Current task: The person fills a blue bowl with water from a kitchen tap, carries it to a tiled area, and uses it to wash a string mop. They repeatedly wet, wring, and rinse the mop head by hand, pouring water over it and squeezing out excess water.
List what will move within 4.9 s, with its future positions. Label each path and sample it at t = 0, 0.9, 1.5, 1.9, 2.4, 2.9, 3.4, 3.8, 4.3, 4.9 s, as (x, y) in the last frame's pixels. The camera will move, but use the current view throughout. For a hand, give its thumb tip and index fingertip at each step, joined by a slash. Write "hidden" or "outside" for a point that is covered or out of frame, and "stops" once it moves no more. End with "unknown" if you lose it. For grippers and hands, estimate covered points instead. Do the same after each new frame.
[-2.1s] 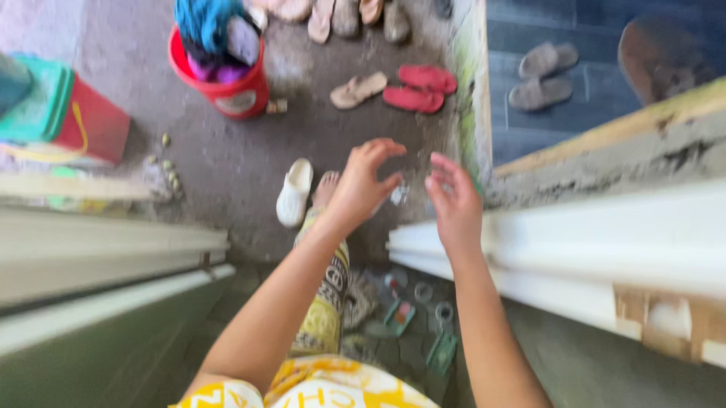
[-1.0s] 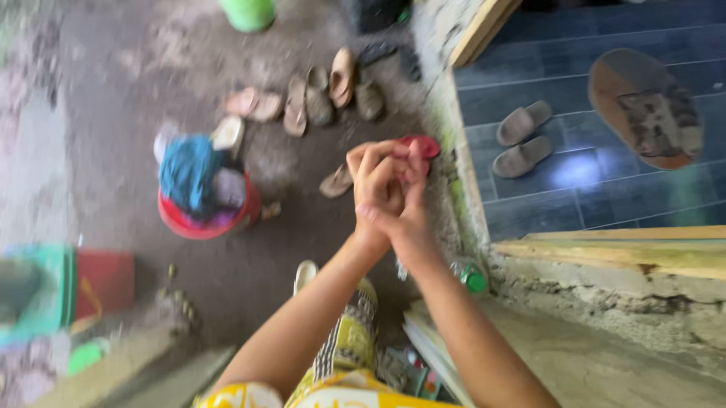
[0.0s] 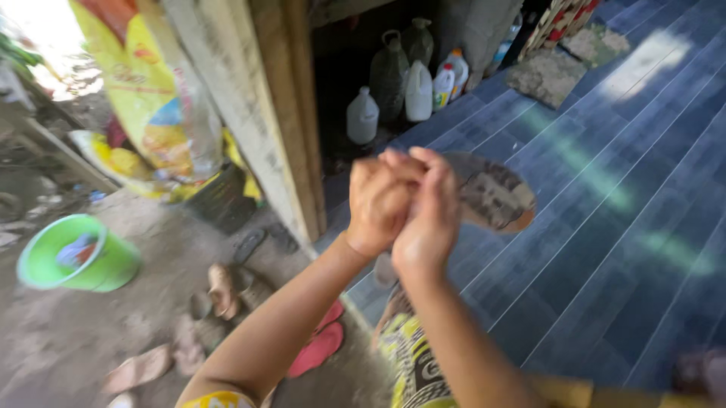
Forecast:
left hand: (414, 206)/(415, 194) outside outside outside outside outside outside outside stops
right hand: (438, 181)/(411, 167) outside outside outside outside outside outside outside outside outside

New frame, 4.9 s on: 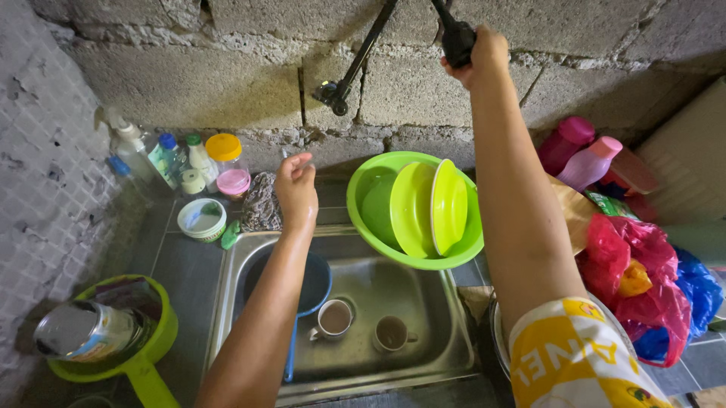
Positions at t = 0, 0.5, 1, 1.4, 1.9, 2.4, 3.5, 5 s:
blue plastic water dipper: (311, 283) (311, 283) (311, 283) (311, 283) (311, 283) (305, 274) (385, 246) (312, 243)
left hand: (310, 167)/(307, 158) (300, 171)/(297, 164) (264, 236)/(267, 244) (268, 262)/(264, 259) (289, 255)/(287, 261) (275, 277)/(276, 255) (341, 274)/(353, 271) (282, 307)/(280, 306)
right hand: (477, 22)/(463, 36) (398, 99)/(393, 99) (307, 263)/(304, 267) (293, 245)/(279, 251) (294, 251)/(284, 256) (342, 275)/(346, 265) (401, 284)/(399, 294) (328, 295)/(336, 275)

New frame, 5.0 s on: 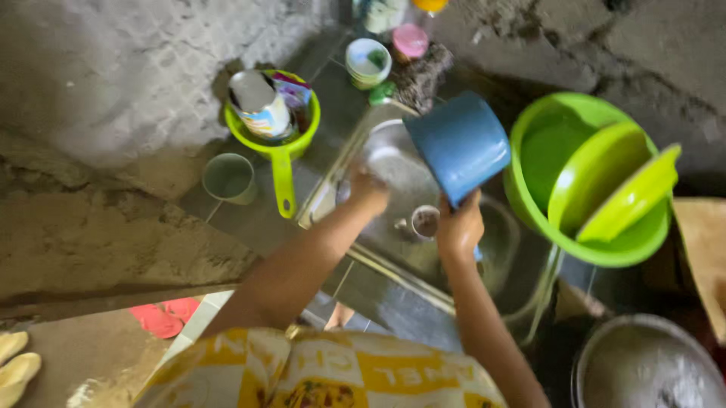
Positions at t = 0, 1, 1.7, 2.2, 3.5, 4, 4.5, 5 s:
blue plastic water dipper: (459, 145) outside outside outside outside outside outside outside
left hand: (393, 186)/(391, 183) outside outside outside outside outside outside outside
right hand: (446, 202)/(464, 190) outside outside outside outside outside outside outside

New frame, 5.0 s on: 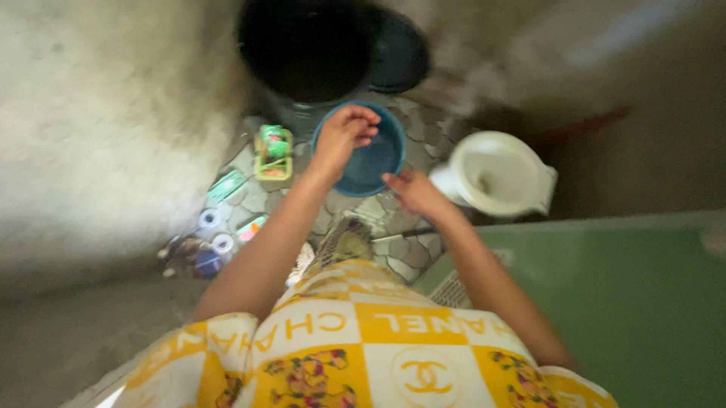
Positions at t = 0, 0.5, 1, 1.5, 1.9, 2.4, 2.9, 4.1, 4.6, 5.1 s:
blue plastic water dipper: (365, 151) (324, 67) (313, 43) (301, 64) (274, 114) (294, 208) stops
small white soap piece: hidden hidden hidden (228, 189) (228, 189) (228, 189) (224, 188) (251, 233) hidden hidden
left hand: (360, 132)/(366, 129) (265, 58)/(266, 50) (254, 135)/(250, 129) (310, 160)/(306, 159) (309, 172)/(307, 169) (305, 256)/(310, 260) (305, 256)/(309, 269) (303, 259)/(308, 278) (318, 254)/(319, 274) (317, 256)/(317, 271)
right hand: (381, 196)/(390, 215) (348, 92)/(354, 98) (332, 64)/(339, 65) (325, 71)/(334, 78) (305, 116)/(319, 123) (302, 197)/(313, 191) (223, 187)/(220, 188) (244, 233)/(244, 236) (300, 273)/(296, 272) (301, 275)/(302, 280)

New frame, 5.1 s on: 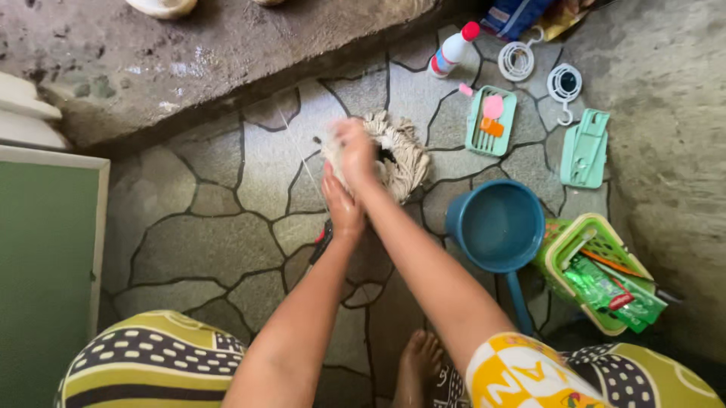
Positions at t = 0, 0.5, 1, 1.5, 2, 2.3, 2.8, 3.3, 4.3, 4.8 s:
string mop with metal handle: (383, 156) (374, 174) (378, 173) (385, 171) (387, 177) (389, 170) (388, 158) (397, 182) (370, 214) (406, 216)
left hand: (358, 196)/(333, 172) (348, 194)/(327, 175) (359, 207)/(340, 175) (361, 196)/(340, 167) (362, 193)/(347, 161) (365, 189)/(358, 156) (365, 184)/(337, 157) (362, 157)/(344, 139) (383, 177)/(378, 162) (396, 129)/(388, 147)
right hand: (352, 142)/(343, 137) (331, 195)/(335, 159) (373, 180)/(382, 151) (395, 175)/(388, 155) (415, 192)/(414, 191) (390, 182)/(415, 162) (341, 164)/(346, 150) (370, 175)/(364, 170) (377, 143)/(373, 152) (400, 139)/(403, 166)

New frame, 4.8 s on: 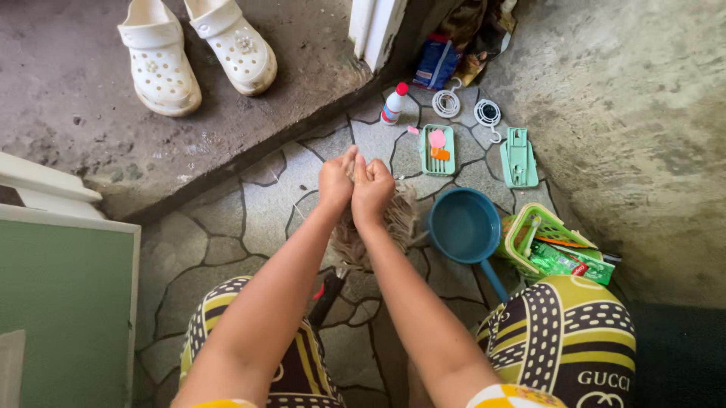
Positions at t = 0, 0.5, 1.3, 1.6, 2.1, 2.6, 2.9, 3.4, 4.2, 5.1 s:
string mop with metal handle: (377, 215) (362, 197) (360, 160) (367, 173) (361, 147) (340, 133) (370, 128) (347, 165) (317, 153) (303, 148)
left hand: (356, 153)/(354, 169) (388, 186)/(359, 137) (348, 150)/(349, 126) (350, 160)/(354, 134) (332, 142)/(332, 121) (306, 133)/(299, 117) (340, 142)/(337, 131) (317, 121)/(328, 105) (263, 113)/(263, 116) (256, 115)/(263, 104)
right hand: (362, 161)/(368, 181) (375, 127)/(376, 140) (368, 132)/(369, 120) (382, 93)/(385, 115) (401, 136)/(394, 146) (377, 152)/(379, 162) (421, 92)/(414, 98) (377, 111)/(376, 125) (367, 204)/(372, 207) (357, 265)/(355, 263)

